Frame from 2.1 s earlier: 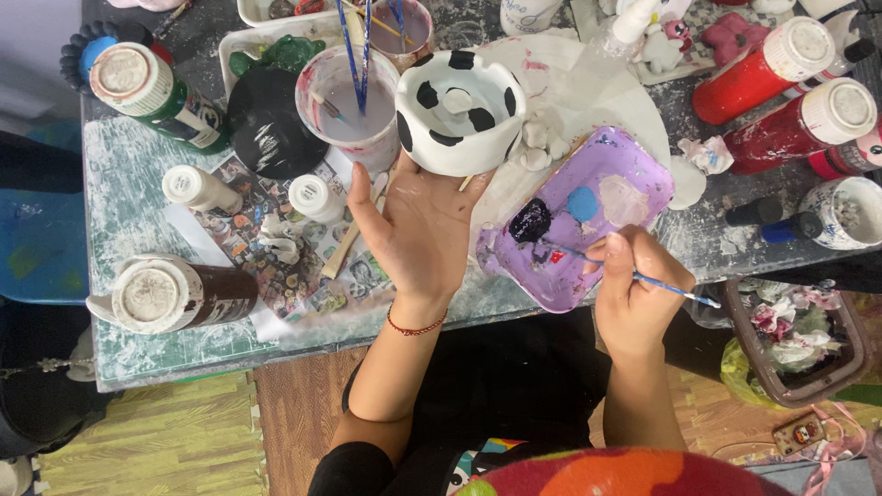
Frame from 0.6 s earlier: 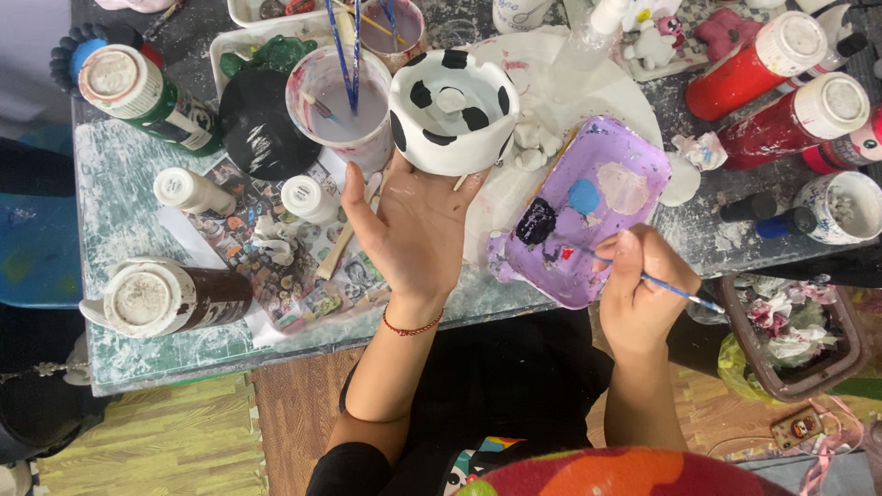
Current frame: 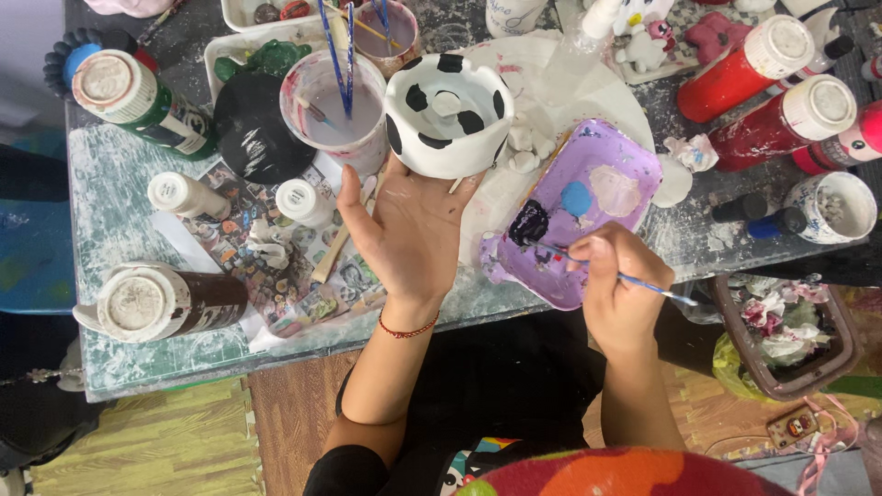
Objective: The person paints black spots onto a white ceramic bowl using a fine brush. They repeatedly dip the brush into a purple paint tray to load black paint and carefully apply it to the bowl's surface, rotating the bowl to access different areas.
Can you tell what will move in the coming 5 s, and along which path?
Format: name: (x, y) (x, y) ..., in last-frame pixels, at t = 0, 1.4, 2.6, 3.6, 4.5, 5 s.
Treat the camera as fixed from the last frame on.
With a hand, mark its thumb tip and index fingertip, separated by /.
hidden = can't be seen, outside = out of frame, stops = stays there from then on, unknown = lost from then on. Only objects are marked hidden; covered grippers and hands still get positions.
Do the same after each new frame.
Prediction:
white ceramic bowl with black spots: (448, 116) (484, 120) (514, 131) (512, 130) (502, 128) (499, 127)
fine blue paintbrush: (617, 274) (620, 293) (612, 294) (598, 291) (569, 278) (575, 278)
purple paint tray: (579, 214) (565, 225) stops
left hand: (342, 171)/(423, 102) (354, 176)/(452, 104) (377, 194)/(480, 129) (376, 193)/(479, 127) (370, 190)/(473, 125) (367, 187)/(470, 128)
right hand: (596, 231)/(579, 249) (610, 279)/(622, 268) (614, 287)/(647, 286) (582, 276)/(624, 280) (557, 270)/(595, 269) (568, 274)/(606, 275)

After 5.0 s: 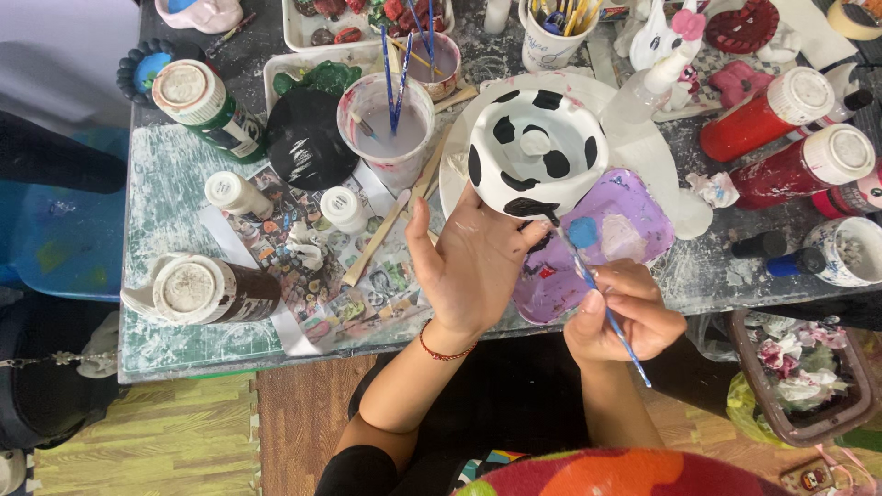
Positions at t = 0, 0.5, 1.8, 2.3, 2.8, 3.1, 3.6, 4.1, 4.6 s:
white ceramic bowl with black spots: (537, 152) (535, 150) (482, 134) (486, 135) (490, 135) (490, 135) (530, 153) stops
fine blue paintbrush: (598, 298) (595, 300) (631, 296) (605, 280) (612, 275) (640, 277) (637, 289) (644, 272) (646, 268)
left hand: (413, 198)/(508, 151) (410, 191)/(506, 150) (380, 204)/(453, 124) (386, 203)/(460, 124) (387, 203)/(462, 126) (391, 202)/(461, 126) (420, 211)/(502, 144) stops
right hand: (591, 293)/(627, 297) (590, 297)/(630, 298) (614, 281)/(629, 283) (577, 256)/(587, 262) (587, 256)/(592, 259) (661, 264)/(650, 273) (627, 284)/(658, 279) (632, 266)/(653, 261) (637, 266)/(658, 256)

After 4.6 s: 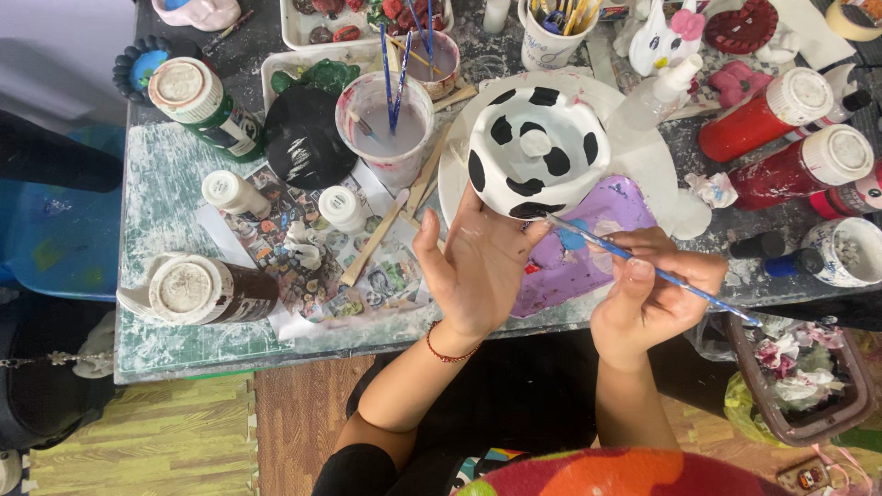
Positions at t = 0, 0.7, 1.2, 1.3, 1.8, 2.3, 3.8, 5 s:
white ceramic bowl with black spots: (537, 152) (536, 152) (536, 153) (536, 153) (465, 132) (478, 134) (479, 138) (509, 159)
fine blue paintbrush: (648, 267) (647, 264) (644, 259) (642, 258) (646, 266) (596, 268) (666, 291) (632, 278)
left hand: (423, 209)/(505, 146) (423, 209)/(505, 142) (423, 207)/(504, 143) (425, 212)/(503, 147) (368, 209)/(438, 131) (381, 209)/(448, 128) (376, 206)/(451, 127) (392, 216)/(479, 139)
right hand: (638, 265)/(659, 255) (644, 262)/(658, 255) (638, 256)/(651, 251) (635, 257)/(649, 249) (631, 247)/(642, 256) (566, 248)/(580, 251) (679, 285)/(684, 275) (640, 283)/(653, 267)

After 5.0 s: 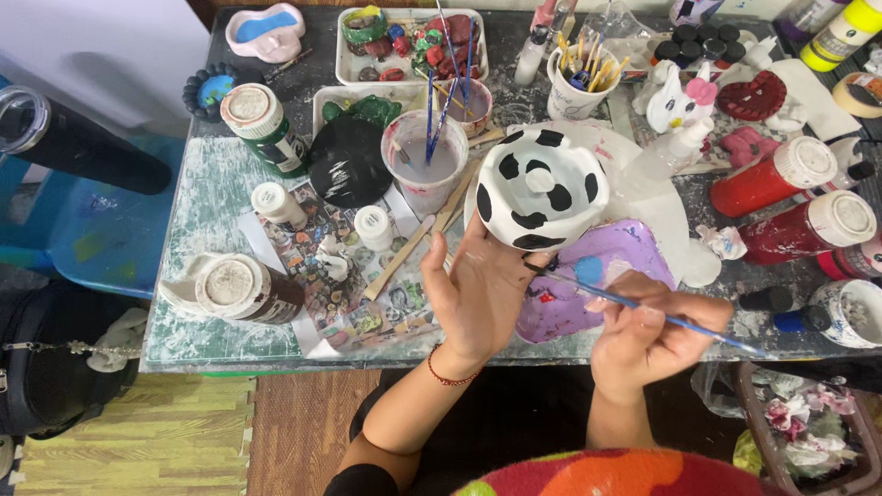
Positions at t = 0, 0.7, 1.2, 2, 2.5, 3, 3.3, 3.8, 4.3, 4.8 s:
white ceramic bowl with black spots: (542, 189) (548, 191) (549, 193) (546, 191) (545, 190) (545, 189) (545, 187) (542, 188) (536, 184) (496, 171)
fine blue paintbrush: (645, 309) (656, 314) (655, 305) (652, 294) (641, 293) (647, 294) (657, 295) (669, 284) (706, 307) (612, 294)
left hand: (433, 227)/(515, 169) (447, 236)/(516, 176) (450, 236)/(516, 176) (443, 235)/(513, 174) (442, 235)/(512, 175) (443, 234)/(512, 171) (441, 225)/(513, 175) (441, 230)/(510, 171) (435, 228)/(505, 170) (404, 237)/(461, 161)
right hand: (653, 312)/(665, 301) (664, 307)/(671, 305) (655, 301)/(670, 298) (651, 291)/(661, 287) (633, 292)/(648, 284) (656, 293)/(664, 288) (670, 287)/(676, 290) (683, 275)/(680, 284) (726, 295)/(716, 300) (586, 275)/(600, 281)

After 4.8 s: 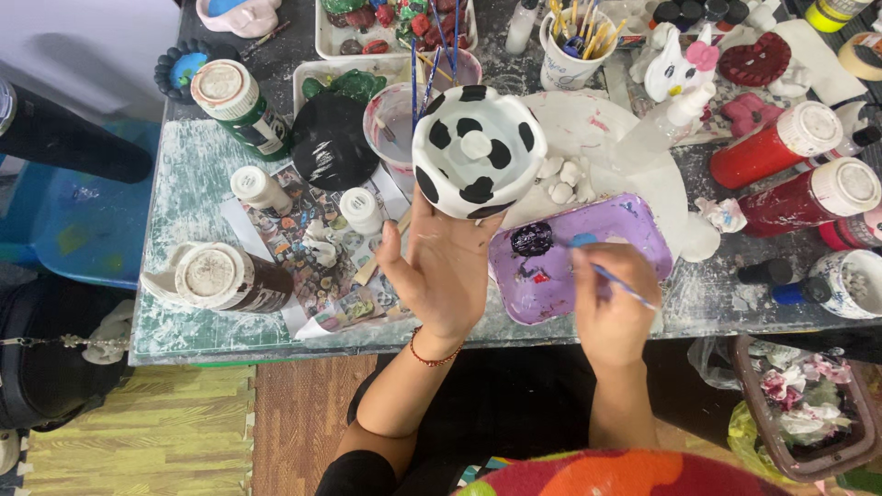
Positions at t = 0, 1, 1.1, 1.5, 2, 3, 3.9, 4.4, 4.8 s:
white ceramic bowl with black spots: (478, 152) (481, 151) (481, 151) (485, 152) (499, 159) (538, 177) (488, 159) (506, 159) (493, 151)
fine blue paintbrush: (604, 274) (594, 265) (606, 266) (597, 267) (654, 288) (647, 286) (632, 270) (620, 271) (617, 262)
left hand: (383, 224)/(442, 142) (390, 218)/(452, 142) (389, 219)/(452, 142) (390, 218)/(452, 142) (400, 217)/(464, 149) (430, 211)/(506, 157) (393, 218)/(450, 146) (407, 205)/(472, 148) (392, 196)/(463, 146)
right hand: (578, 256)/(591, 262) (571, 252)/(583, 255) (592, 250)/(603, 252) (584, 254)/(591, 256) (652, 269)/(655, 268) (649, 281)/(665, 278) (611, 261)/(631, 260) (635, 274)/(640, 262) (637, 281)/(639, 260)

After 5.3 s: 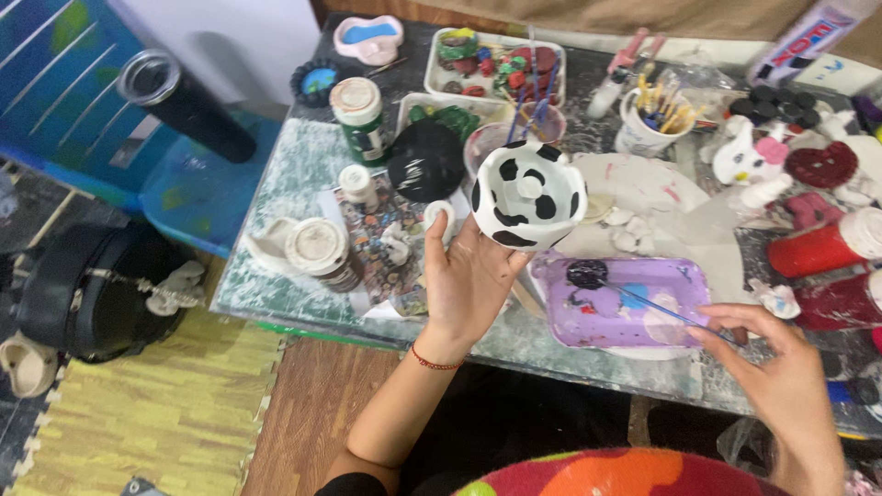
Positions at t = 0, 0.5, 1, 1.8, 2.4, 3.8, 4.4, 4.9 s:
white ceramic bowl with black spots: (528, 196) (587, 175) (615, 256) (655, 311) (664, 315) (640, 306) (611, 305) (604, 318)
fine blue paintbrush: (667, 311) (672, 286) outside (803, 381) (803, 387) (827, 408) (802, 400) (801, 396)
left hand: (441, 208)/(512, 184) (504, 194)/(559, 163) (542, 252)/(597, 244) (577, 293)/(627, 293) (585, 295)/(638, 292) (574, 291)/(615, 293) (569, 297)/(591, 294) (568, 298)/(594, 296)
right hand: (698, 339)/(705, 312) (696, 296)/(696, 280) outside (837, 408)/(846, 386) (831, 407)/(837, 390) outside outside/(870, 430) outside/(866, 418)

